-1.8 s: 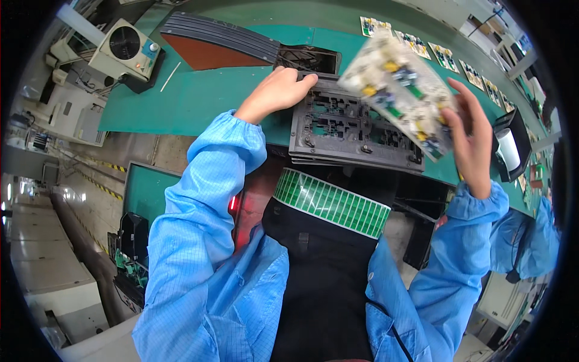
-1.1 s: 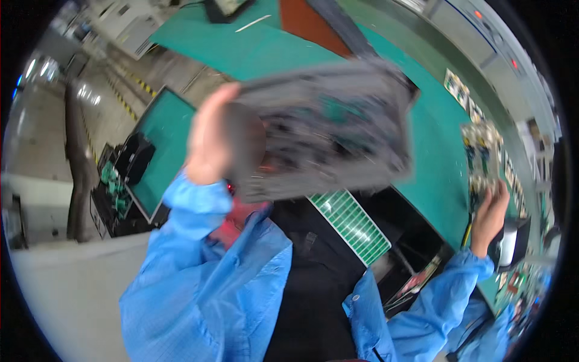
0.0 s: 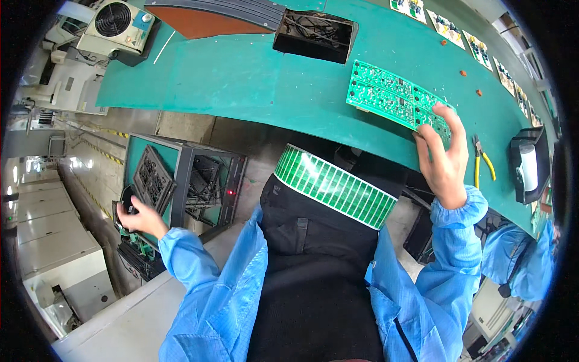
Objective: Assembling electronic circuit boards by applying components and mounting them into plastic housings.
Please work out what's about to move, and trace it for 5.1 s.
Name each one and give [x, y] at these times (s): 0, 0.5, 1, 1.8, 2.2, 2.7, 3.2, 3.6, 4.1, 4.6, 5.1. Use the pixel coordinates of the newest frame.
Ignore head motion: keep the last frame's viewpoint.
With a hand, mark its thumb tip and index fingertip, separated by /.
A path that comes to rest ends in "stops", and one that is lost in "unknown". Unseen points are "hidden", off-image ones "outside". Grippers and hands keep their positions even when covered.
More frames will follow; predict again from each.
circuit board panel: [400, 101] [412, 112] [406, 109] [397, 61] [402, 101] [396, 109] stops
small orange cap: [462, 73] [462, 73] [462, 73] [462, 73] [462, 73] [461, 53] hidden hidden hidden hidden hidden
left hand: [130, 198]/[119, 206] [298, 78]/[283, 92] [360, 132]/[399, 78] [360, 86]/[367, 26] [353, 113]/[386, 56] [368, 90]/[386, 43] [385, 56]/[382, 48] [342, 29]/[376, 53] [167, 123]/[161, 139] [114, 204]/[121, 210] [154, 209]/[147, 216]
right hand: [422, 134]/[424, 126] [482, 179]/[498, 155] [480, 181]/[489, 163] [429, 152]/[433, 145] [473, 84]/[478, 81] [449, 60]/[453, 57] [447, 46]/[450, 41] [348, 34]/[339, 24] [325, 135]/[310, 123] [440, 153]/[438, 146] [495, 155]/[497, 149]

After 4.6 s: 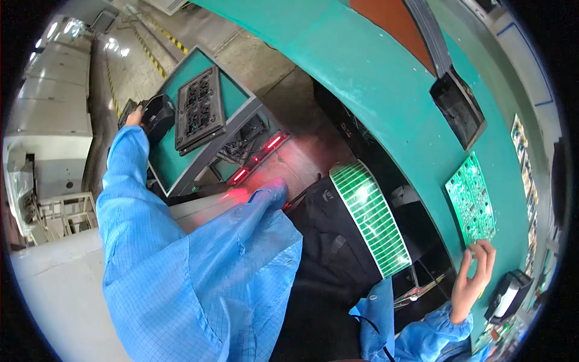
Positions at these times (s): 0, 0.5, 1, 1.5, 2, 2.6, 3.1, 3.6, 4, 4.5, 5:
green-topped robot cart: [208, 127] [208, 127] [230, 134] [224, 131] [217, 128] [214, 115] [216, 110] stops
left hand: [141, 104]/[144, 113] [189, 137]/[176, 139] [189, 167]/[184, 155] [186, 160]/[180, 149] [179, 142]/[172, 139] [183, 127]/[175, 126] [194, 156]/[190, 163] [191, 155]/[192, 167] [191, 160]/[191, 168] [203, 157]/[203, 164] [250, 172]/[253, 173]
right hand: [470, 254]/[473, 248] [495, 276]/[498, 273] [489, 285]/[491, 279] [490, 288]/[492, 284] [494, 285]/[495, 281] [495, 287]/[497, 283] [490, 277]/[492, 273] [492, 280]/[494, 276] [491, 282]/[493, 278] [491, 281]/[493, 277] [478, 282]/[492, 277]

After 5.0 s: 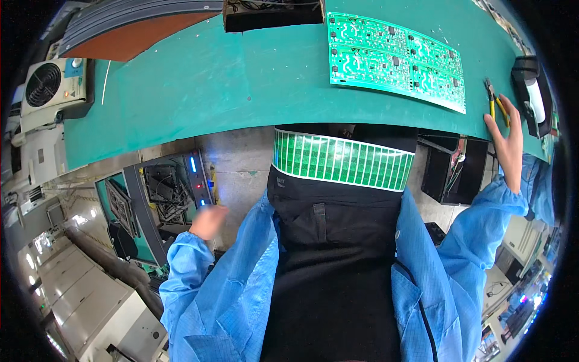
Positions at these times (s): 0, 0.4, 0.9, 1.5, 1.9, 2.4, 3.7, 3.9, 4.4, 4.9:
yellow-handled cutters: [494, 100] [490, 102] [422, 43] [464, 62] [454, 63] [457, 62] [485, 90] [487, 95] [438, 56] [399, 61]
left hand: [219, 214]/[223, 211] [224, 189]/[238, 186] [333, 32]/[342, 0] [334, 93]/[358, 15] [333, 88]/[359, 14] [335, 86]/[354, 12] [339, 73]/[351, 2] [345, 78]/[352, 4] [345, 82]/outside [357, 92]/outside
right hand: [493, 113]/[501, 96] [492, 118]/[496, 98] [420, 52]/[430, 37] [457, 67]/[460, 62] [445, 65]/[461, 64] [449, 70]/[467, 67] [493, 95]/[499, 76] [491, 110]/[497, 91] [452, 73]/[442, 40] [410, 77]/[409, 47]

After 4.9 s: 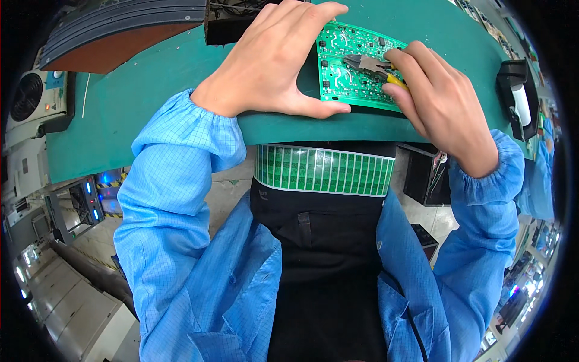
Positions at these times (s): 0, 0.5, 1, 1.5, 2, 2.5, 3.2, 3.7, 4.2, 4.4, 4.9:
circuit board panel: [380, 72] [376, 74] [375, 74] [382, 76] [381, 77] [380, 68] [381, 69] [381, 73] [381, 75] [382, 75] [364, 48]
yellow-handled cutters: [382, 71] [378, 74] [373, 75] [377, 37] [375, 38] [441, 31] [454, 51] [453, 53] [452, 54] [452, 55] [470, 67]
left hand: [338, 104]/[347, 6] [334, 104]/[348, 6] [331, 105]/[347, 9] [334, 106]/[350, 4] [330, 106]/[351, 7] [332, 101]/[337, 9] [309, 97]/[317, 7] [304, 98]/[315, 15] [307, 98]/[316, 15] [311, 96]/[316, 13] [331, 65]/[305, 1]
right hand: [393, 87]/[393, 56] [388, 87]/[393, 63] [381, 86]/[391, 70] [383, 48]/[390, 30] [379, 49]/[386, 32] [447, 41]/[448, 35] [453, 56]/[457, 54] [451, 57]/[456, 55] [451, 58]/[455, 57] [450, 58]/[454, 57] [413, 81]/[414, 45]

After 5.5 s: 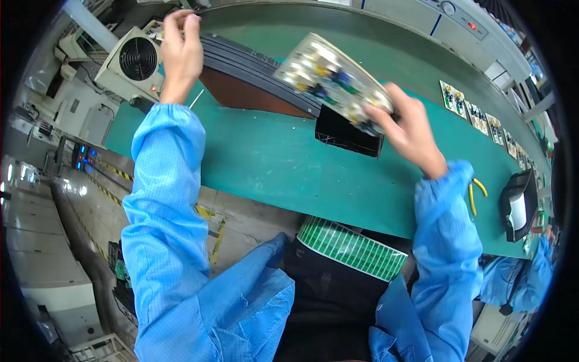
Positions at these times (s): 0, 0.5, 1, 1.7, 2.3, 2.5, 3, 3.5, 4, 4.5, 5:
circuit board panel: [335, 83] [276, 59] [279, 48] [311, 30] [315, 42] [341, 51] [287, 70] [293, 77] hidden hidden hidden
half circuit board panel: hidden hidden hidden hidden hidden hidden hidden hidden [317, 69] [389, 75] [387, 62]
half circuit board panel: hidden hidden hidden hidden hidden hidden hidden hidden [363, 82] [434, 94] [431, 86]
left hand: [191, 15]/[193, 11] [229, 9]/[235, 23] outside/[249, 8] [239, 42]/[267, 32] [239, 69]/[267, 53] [260, 75]/[290, 61] [267, 42]/[267, 18] [305, 48]/[269, 45] [355, 33]/[334, 44] [382, 50]/[384, 62] [377, 49]/[374, 47]
right hand: [370, 109]/[378, 104] [299, 64]/[307, 55] [296, 44]/[308, 44] [340, 24]/[328, 19] [346, 97]/[351, 80] [337, 66]/[323, 55] [325, 82]/[323, 68] [313, 73]/[315, 51] [358, 44]/[354, 53] [437, 91]/[434, 91] [432, 94]/[450, 85]

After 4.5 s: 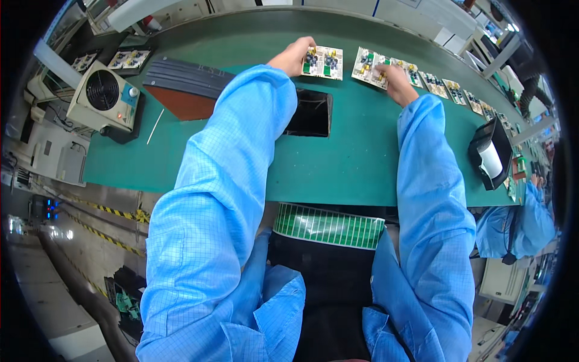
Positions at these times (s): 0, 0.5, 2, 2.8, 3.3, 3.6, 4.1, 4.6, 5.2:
half circuit board panel: [321, 62] [319, 51] [312, 53] stops
half circuit board panel: [372, 69] [368, 62] [360, 64] stops
black carrier tray with circuit boards: [129, 61] [129, 61] [108, 65] [200, 56] [200, 56] [206, 56] [213, 54] [250, 45] [357, 139]
left hand: [311, 41]/[317, 52] [309, 42]/[307, 40] [126, 74]/[120, 66] [197, 42]/[201, 38] [174, 60]/[181, 54] [190, 69]/[195, 59] [193, 70]/[194, 65] [230, 51]/[227, 37] [357, 168]/[359, 149]
right hand: [373, 65]/[371, 66] [370, 69]/[387, 56] [358, 74]/[367, 52] [353, 72]/[364, 52] [350, 70]/[359, 52] [350, 70]/[360, 52] [350, 72]/[358, 54] [350, 71]/[356, 54] [420, 84]/[420, 70]

